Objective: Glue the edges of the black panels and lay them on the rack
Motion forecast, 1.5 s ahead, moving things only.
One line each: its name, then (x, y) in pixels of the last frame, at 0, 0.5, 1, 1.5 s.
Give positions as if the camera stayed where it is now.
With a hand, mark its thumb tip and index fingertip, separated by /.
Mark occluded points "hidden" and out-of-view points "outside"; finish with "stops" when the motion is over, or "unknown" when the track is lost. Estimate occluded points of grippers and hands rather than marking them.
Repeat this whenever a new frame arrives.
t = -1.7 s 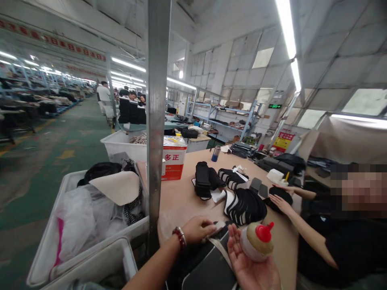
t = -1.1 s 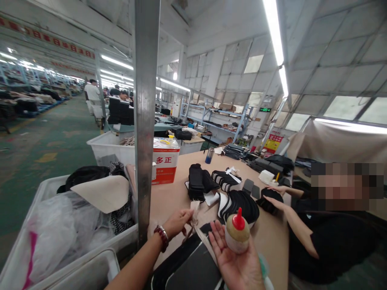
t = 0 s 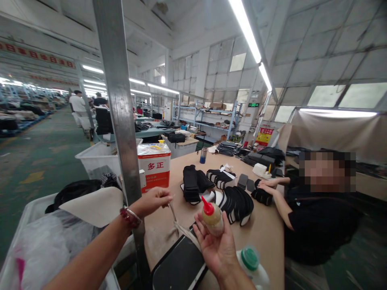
glue bottle with red nozzle: (212, 218) (207, 211) (205, 217) (206, 219)
beige fabric strip: (183, 229) (184, 227) (158, 215) (158, 215)
left hand: (178, 203)/(169, 210) (182, 231)/(179, 231) unknown
right hand: (222, 214)/(209, 211) (221, 211)/(204, 209) (221, 212)/(199, 208) (220, 214)/(202, 212)

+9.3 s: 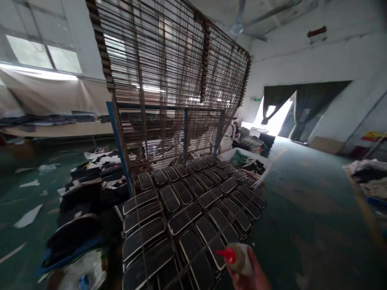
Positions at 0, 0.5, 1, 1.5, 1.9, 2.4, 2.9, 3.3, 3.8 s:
glue bottle with red nozzle: (238, 259) (251, 191) (265, 158) (266, 152) (266, 151) (265, 149) (262, 151) stops
black panel with pale edging: hidden hidden (244, 194) (252, 191) (255, 189) (260, 184) (257, 183) (254, 183) (246, 181)
right hand: (243, 251)/(234, 249) (259, 184)/(253, 185) (269, 153)/(260, 149) (270, 146)/(262, 145) (269, 144)/(262, 144) (267, 143)/(260, 144) (263, 145)/(258, 147) stops

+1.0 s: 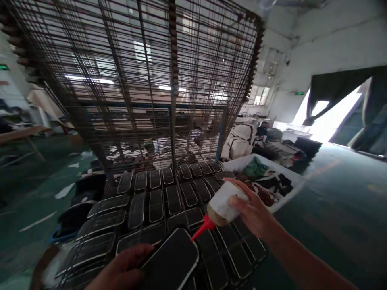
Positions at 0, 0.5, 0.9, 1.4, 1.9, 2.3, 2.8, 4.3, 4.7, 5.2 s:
glue bottle with red nozzle: (225, 204) (224, 195) (229, 190) (234, 184) (232, 185) (235, 190) (236, 189) (223, 211) (222, 216) (225, 201)
black panel with pale edging: (169, 264) (164, 276) (174, 274) (190, 265) (188, 257) (184, 254) (179, 240) (173, 242) (167, 233) (165, 226)
left hand: (147, 274)/(160, 252) (132, 281)/(154, 254) (142, 283)/(163, 257) (164, 273)/(181, 247) (167, 263)/(182, 246) (163, 256)/(178, 241) (162, 246)/(168, 227) (166, 226)/(163, 217) (159, 222)/(157, 214) (150, 232)/(146, 229)
right hand: (231, 198)/(227, 181) (232, 184)/(226, 176) (236, 177)/(229, 173) (239, 172)/(232, 171) (236, 173)/(231, 175) (238, 178)/(233, 180) (239, 177)/(236, 179) (227, 204)/(223, 195) (226, 211)/(223, 197) (231, 196)/(230, 188)

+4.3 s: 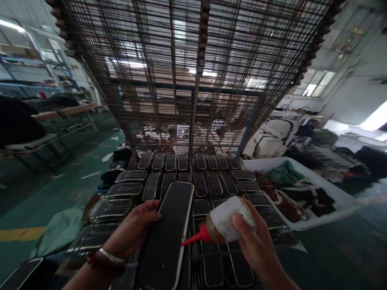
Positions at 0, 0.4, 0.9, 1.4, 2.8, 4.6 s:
glue bottle with red nozzle: (229, 221) (227, 227) (235, 210) (227, 219) (228, 207) hidden
black panel with pale edging: (168, 234) (164, 222) (164, 213) (165, 211) (160, 204) (188, 214)
left hand: (164, 216)/(163, 205) (158, 209)/(158, 200) (150, 215)/(146, 211) (152, 214)/(147, 210) (160, 216)/(156, 214) (183, 215)/(185, 205)
right hand: (235, 215)/(233, 201) (232, 224)/(233, 203) (244, 207)/(245, 196) (237, 215)/(238, 204) (235, 204)/(231, 201) unknown

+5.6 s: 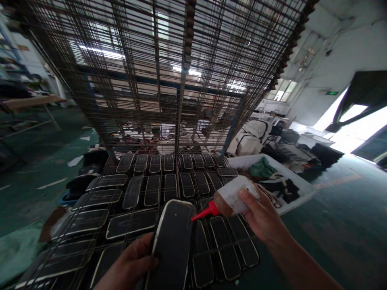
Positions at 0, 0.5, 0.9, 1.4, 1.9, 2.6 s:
glue bottle with red nozzle: (234, 197) (236, 205) (233, 224) (235, 245) (239, 249) hidden
black panel with pale edging: (172, 248) (173, 248) (169, 256) (163, 261) (160, 245) (178, 250)
left hand: (163, 259)/(175, 236) (166, 255)/(176, 232) (164, 250)/(174, 232) (161, 241)/(167, 227) (151, 229)/(152, 223) (169, 245)/(173, 227)
right hand: (241, 188)/(238, 181) (242, 199)/(239, 188) (241, 220)/(236, 201) (249, 249)/(237, 211) (253, 259)/(242, 218) unknown

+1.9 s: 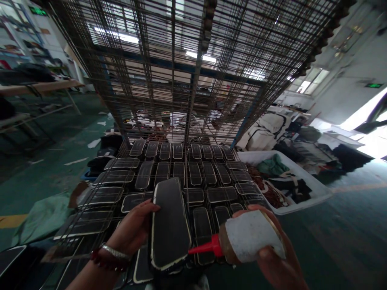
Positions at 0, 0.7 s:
black panel with pale edging: (170, 223) (187, 230)
left hand: (162, 209)/(163, 203) (179, 224)/(183, 209)

